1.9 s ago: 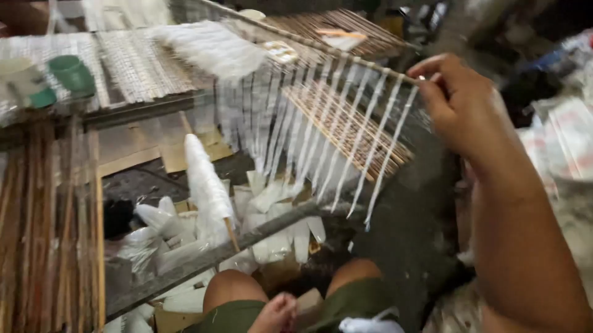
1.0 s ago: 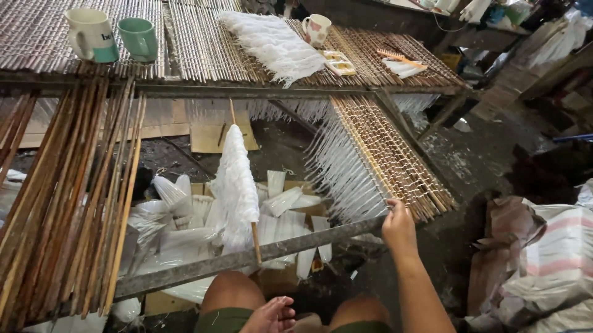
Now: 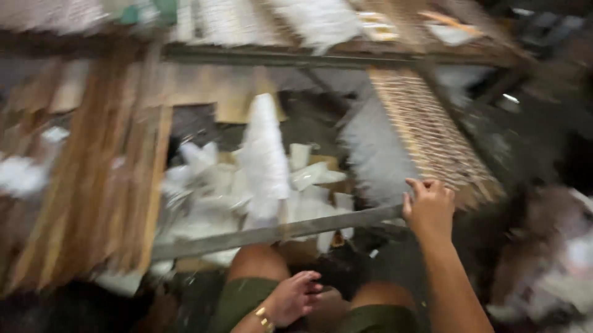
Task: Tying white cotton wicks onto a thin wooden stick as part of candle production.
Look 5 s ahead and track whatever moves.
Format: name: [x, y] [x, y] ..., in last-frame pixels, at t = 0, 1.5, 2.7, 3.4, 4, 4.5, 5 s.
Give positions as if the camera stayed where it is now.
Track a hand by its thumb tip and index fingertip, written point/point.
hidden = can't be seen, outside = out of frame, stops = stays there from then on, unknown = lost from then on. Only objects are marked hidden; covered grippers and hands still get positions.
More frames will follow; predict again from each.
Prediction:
wooden stick with hanging white wicks: [393, 128] hidden [439, 162] stops
thin wooden stick: hidden [515, 303] [519, 320] outside outside [455, 331] [391, 294]
bundle of white cotton wicks: hidden outside [420, 314] [424, 317] [431, 325] [409, 317] [344, 305]
left hand: [314, 277]/[317, 277] [347, 328]/[347, 315] [409, 305]/[400, 294] [410, 306]/[414, 300] [421, 311]/[421, 307] [408, 309]/[405, 303] [349, 280]/[352, 280]
right hand: [406, 198]/[408, 181] outside/[390, 331] [431, 313]/[430, 305] [438, 324]/[445, 322] [452, 326]/[445, 323] [429, 320]/[420, 316] [364, 288]/[358, 284]

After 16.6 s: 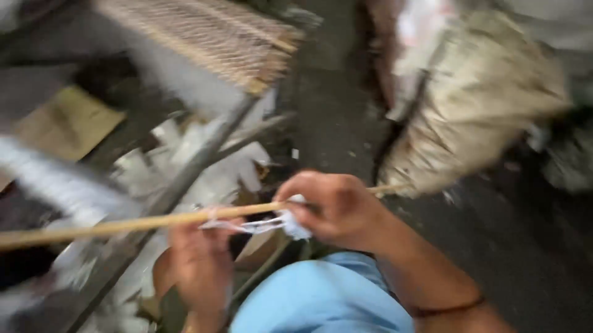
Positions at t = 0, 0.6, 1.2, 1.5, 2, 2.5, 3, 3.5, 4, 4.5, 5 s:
thin wooden stick: [195, 217] [171, 228] [178, 240] [178, 238] [170, 249] [195, 237] [222, 228] [222, 229] [227, 213] [232, 192] [286, 100]
bundle of white cotton wicks: [289, 220] [252, 241] [253, 254] [255, 250] [252, 250] [258, 238] [272, 237] [259, 248] [241, 253] [294, 215] [359, 157]
left hand: [221, 233]/[232, 230] [220, 241]/[239, 231] [189, 255]/[216, 239] [228, 246]/[240, 235] [235, 246]/[245, 240] [235, 251]/[243, 251] [199, 262]/[191, 236] [168, 257]/[162, 256] [86, 274]/[102, 269] [59, 278]/[76, 281] [177, 255]/[186, 256]
right hand: [288, 210]/[279, 206] [274, 216]/[265, 215] [258, 231]/[274, 227] [267, 226]/[259, 225] [261, 238]/[257, 231] [262, 230]/[257, 225] [274, 222]/[267, 218] [276, 222]/[267, 219] [276, 211]/[268, 207] [306, 185]/[301, 180] [388, 105]/[382, 107]

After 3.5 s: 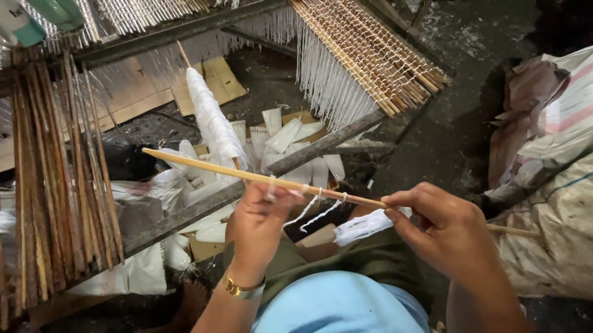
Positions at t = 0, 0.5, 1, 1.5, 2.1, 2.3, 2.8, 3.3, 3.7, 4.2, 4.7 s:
thin wooden stick: [341, 196] [342, 189] [346, 176] [406, 124] [298, 183] [281, 191] [280, 185] [274, 191] [275, 182] [275, 179] [270, 179]
bundle of white cotton wicks: [366, 225] [348, 222] [392, 217] [457, 202] [376, 226] [384, 224] [381, 222] [388, 215] [381, 223] [370, 223] [370, 219]
left hand: [292, 198]/[288, 195] [239, 182]/[254, 183] [224, 176]/[235, 183] [263, 212]/[270, 215] [350, 199]/[357, 197] [390, 223]/[391, 213] [386, 223]/[387, 213] [374, 222]/[376, 217] [378, 228]/[376, 214] [371, 228]/[367, 210] [370, 228]/[370, 210]
right hand: [389, 211]/[384, 204] [385, 205]/[380, 198] [418, 196]/[414, 190] [516, 164]/[506, 164] [426, 209]/[416, 199] [411, 213]/[406, 200] [408, 209]/[395, 201] [381, 221]/[390, 208] [398, 205]/[390, 206] [393, 207]/[389, 206] [387, 207]/[387, 205]

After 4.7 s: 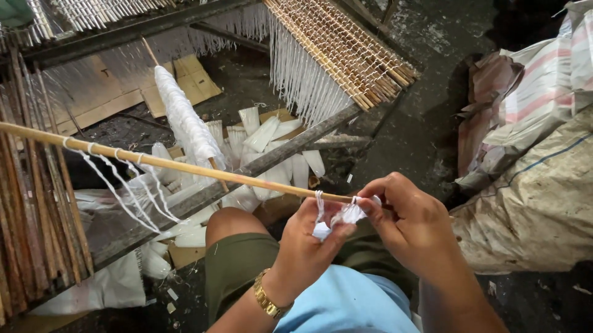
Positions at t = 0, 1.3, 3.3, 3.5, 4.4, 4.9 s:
thin wooden stick: [246, 179] [238, 179] [349, 136] [287, 176] [241, 192] [239, 198]
bundle of white cotton wicks: [347, 215] [348, 219] [426, 198] [410, 205] [361, 220] [369, 217]
left hand: [347, 224]/[347, 206] [289, 200]/[306, 201] [313, 245]/[319, 237] [374, 217]/[387, 188] [349, 213]/[360, 210] [348, 215]/[353, 207]
right hand: [362, 202]/[363, 200] [360, 201]/[371, 203] [472, 162]/[469, 163] [435, 204]/[421, 189] [372, 210]/[385, 201] [364, 211]/[384, 211]

